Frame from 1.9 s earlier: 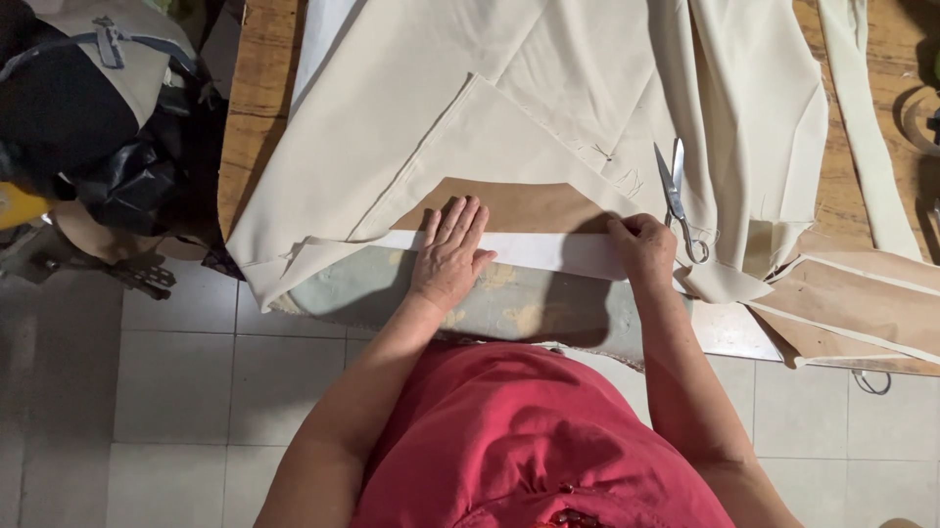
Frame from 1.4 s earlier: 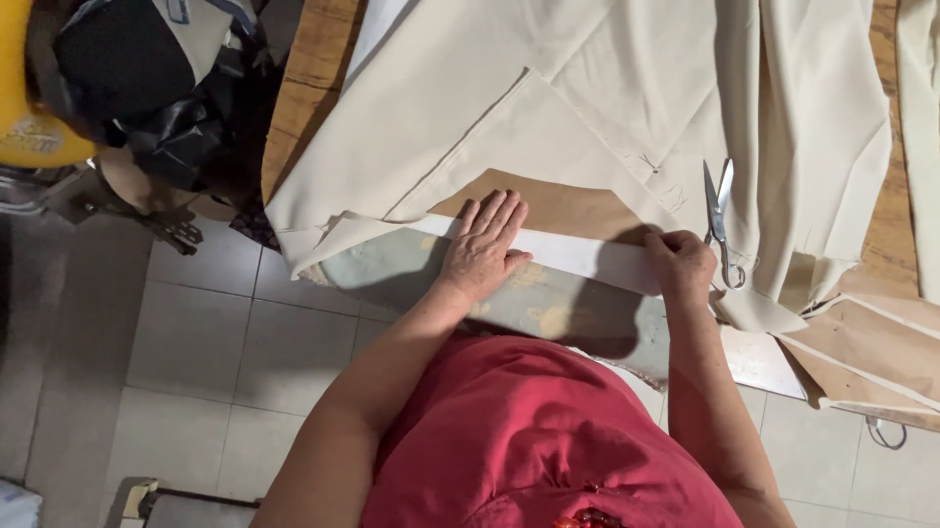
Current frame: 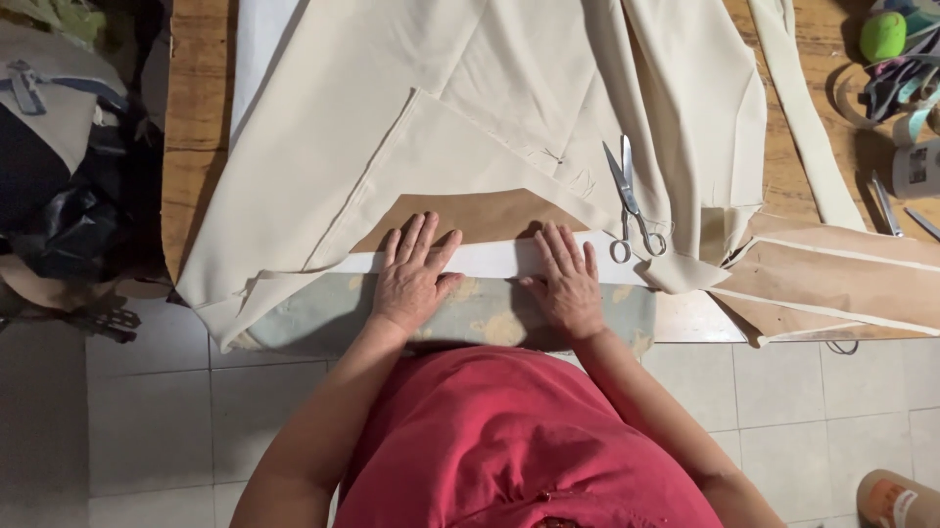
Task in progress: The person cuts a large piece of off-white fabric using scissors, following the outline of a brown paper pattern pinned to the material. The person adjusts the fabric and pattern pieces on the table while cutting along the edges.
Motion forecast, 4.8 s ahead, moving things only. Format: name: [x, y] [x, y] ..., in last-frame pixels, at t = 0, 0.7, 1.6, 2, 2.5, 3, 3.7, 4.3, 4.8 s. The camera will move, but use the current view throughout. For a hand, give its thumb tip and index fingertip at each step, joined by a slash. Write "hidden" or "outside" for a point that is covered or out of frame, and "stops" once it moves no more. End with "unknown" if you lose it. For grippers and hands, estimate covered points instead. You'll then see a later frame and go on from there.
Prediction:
large off-white fabric: [499, 125] [499, 125] [499, 125] [499, 125] [499, 125] [494, 115] [497, 109] stops
left hand: [463, 277]/[459, 232] [466, 285]/[460, 238] [454, 285]/[451, 251] [419, 278]/[391, 254] [348, 281]/[333, 278] [356, 262]/[339, 258] [382, 229]/[384, 225] [382, 221]/[384, 235] [383, 214]/[388, 239]
right hand: [522, 280]/[536, 234] [547, 249]/[553, 219] [442, 214]/[443, 204] [423, 215]/[425, 214] [421, 216]/[423, 215] [421, 216]/[424, 214] [418, 219]/[422, 215] [412, 225]/[415, 211] [401, 232]/[407, 218]

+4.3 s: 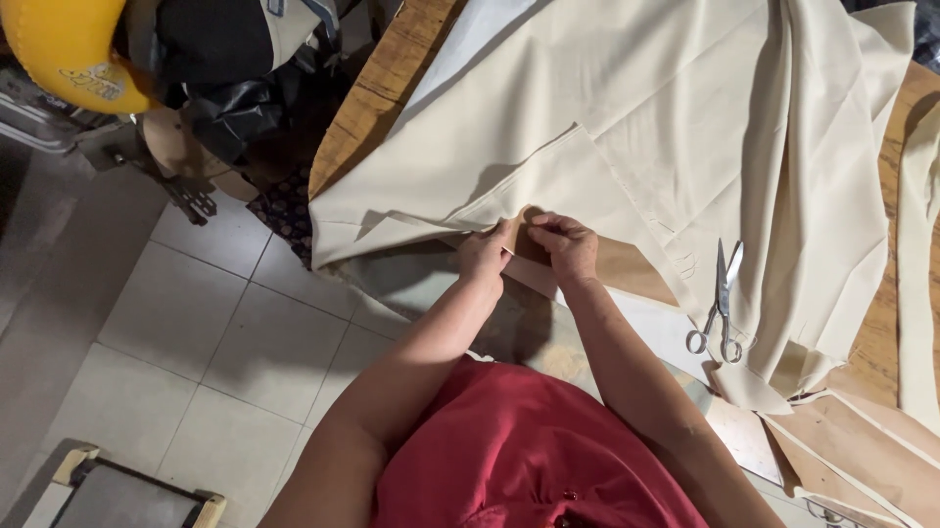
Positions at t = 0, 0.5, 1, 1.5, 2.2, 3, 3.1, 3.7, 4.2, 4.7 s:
left hand: [508, 215]/[496, 229] [518, 209]/[503, 232] [502, 214]/[492, 222] [512, 212]/[502, 224] [506, 216]/[498, 237] [371, 238]/[303, 231] [469, 243]/[451, 211] [543, 267]/[571, 246] [629, 300]/[643, 290] [626, 296]/[636, 291]
right hand: [528, 230]/[535, 220] [521, 231]/[531, 222] [534, 227]/[544, 216] [534, 232]/[559, 226] [528, 228]/[548, 224] [520, 233]/[542, 224] [522, 231]/[543, 223] [652, 298]/[669, 295] [665, 307]/[677, 302] [674, 232]/[683, 223]

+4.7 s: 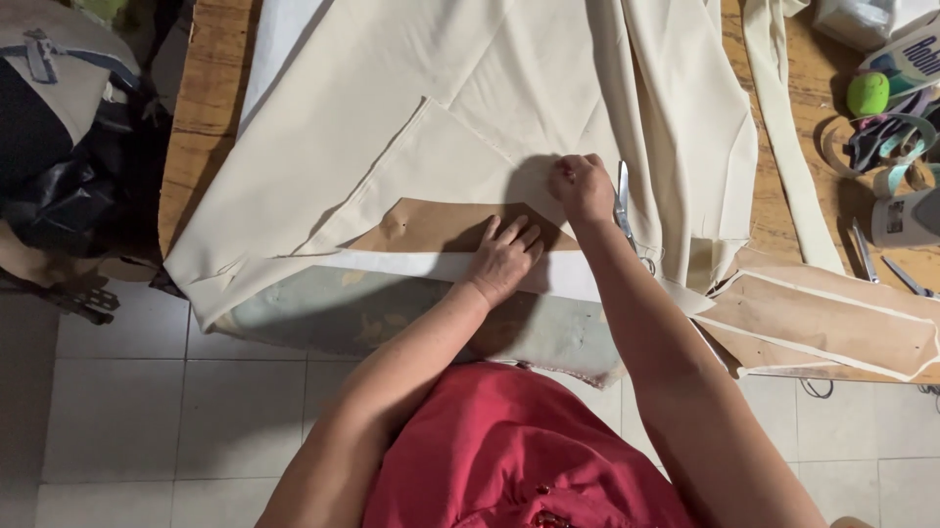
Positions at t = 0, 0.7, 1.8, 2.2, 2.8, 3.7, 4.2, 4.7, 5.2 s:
large off-white fabric: [507, 128] [507, 128] [507, 128] [500, 132] [484, 133] [505, 139] [511, 137] stops
left hand: [531, 254]/[539, 245] [529, 253]/[540, 246] [519, 257]/[514, 255] [486, 260]/[476, 263] [462, 257]/[460, 247] [552, 239]/[549, 251] [551, 236]/[550, 244] [550, 231]/[543, 242] [545, 225]/[538, 242]
right hand: [554, 176]/[560, 164] [563, 237]/[562, 233] [565, 237]/[556, 235] [560, 223]/[564, 224] [556, 239]/[554, 236] [558, 240]/[562, 240] [558, 243]/[564, 246] [567, 245]/[567, 242] [568, 243]/[565, 240]

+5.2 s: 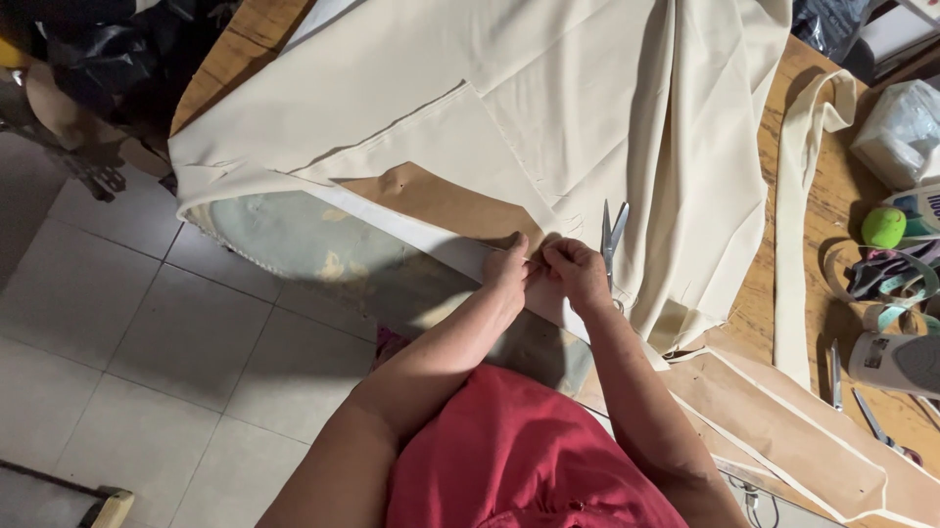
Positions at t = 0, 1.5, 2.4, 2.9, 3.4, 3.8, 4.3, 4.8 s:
silver metal scissors: [608, 254] [608, 263] [619, 268] [661, 324] [619, 318] [600, 293] [601, 291] [597, 284]
left hand: [529, 225]/[520, 245] [562, 246]/[554, 253] [563, 252]/[559, 258] [568, 257]/[564, 263] [570, 260]/[565, 265] stops
right hand: [545, 251]/[544, 248] [600, 285]/[619, 274] [617, 310]/[626, 278] [629, 342]/[638, 332] [624, 363]/[624, 358] [602, 332]/[610, 328] [598, 322]/[613, 324] [589, 316]/[604, 313]

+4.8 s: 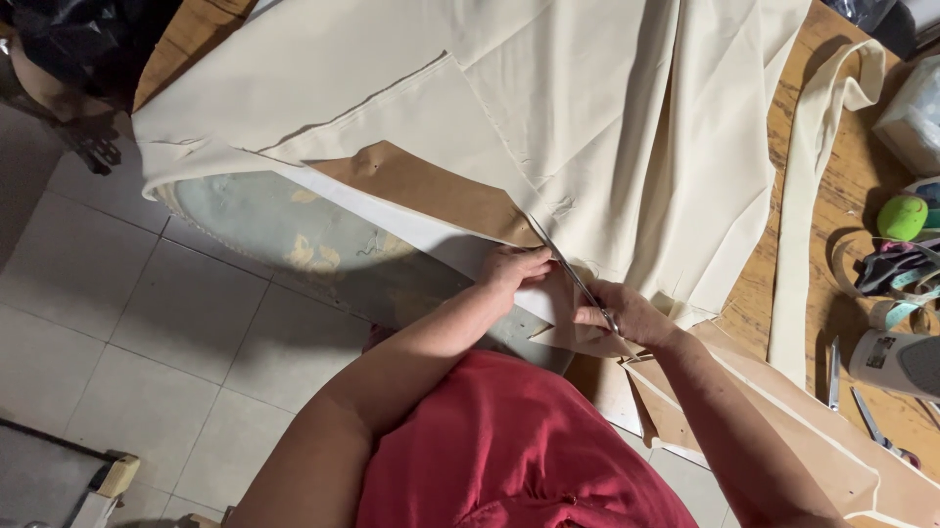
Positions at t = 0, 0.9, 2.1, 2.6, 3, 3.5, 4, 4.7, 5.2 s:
silver metal scissors: [576, 277] [563, 267] [553, 254] [545, 241] [545, 242] [538, 233] [531, 222] [525, 213] [530, 212]
left hand: [555, 251]/[544, 256] [554, 253]/[544, 257] [511, 218]/[505, 231] [513, 211]/[506, 228] [512, 218]/[507, 232] [515, 216]/[511, 229] [517, 219]/[508, 234] [517, 220]/[506, 233] [521, 221]/[515, 240]
right hand: [561, 313]/[579, 309] [558, 304]/[574, 302] [548, 295]/[564, 293] [543, 282]/[556, 280] [542, 285]/[557, 284] [539, 273]/[557, 274] [522, 266]/[544, 261] [520, 256]/[541, 254] [533, 251]/[549, 248]

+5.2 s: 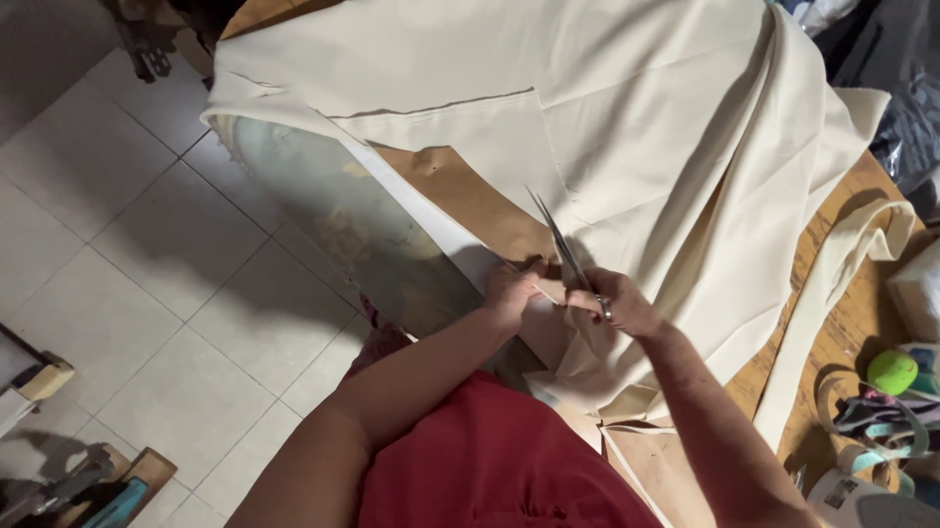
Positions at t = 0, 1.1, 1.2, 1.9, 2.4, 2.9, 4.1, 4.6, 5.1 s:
silver metal scissors: [567, 255] [575, 243] [575, 242] [569, 239] [559, 236] [550, 229] [542, 223] [539, 221] [534, 217]
right hand: [559, 293]/[573, 295] [590, 279]/[597, 273] [589, 279]/[597, 275] [565, 275]/[574, 268] [560, 275]/[566, 266] [550, 268]/[556, 256] [539, 265]/[554, 247] [542, 258]/[553, 247] [530, 252]/[544, 237]

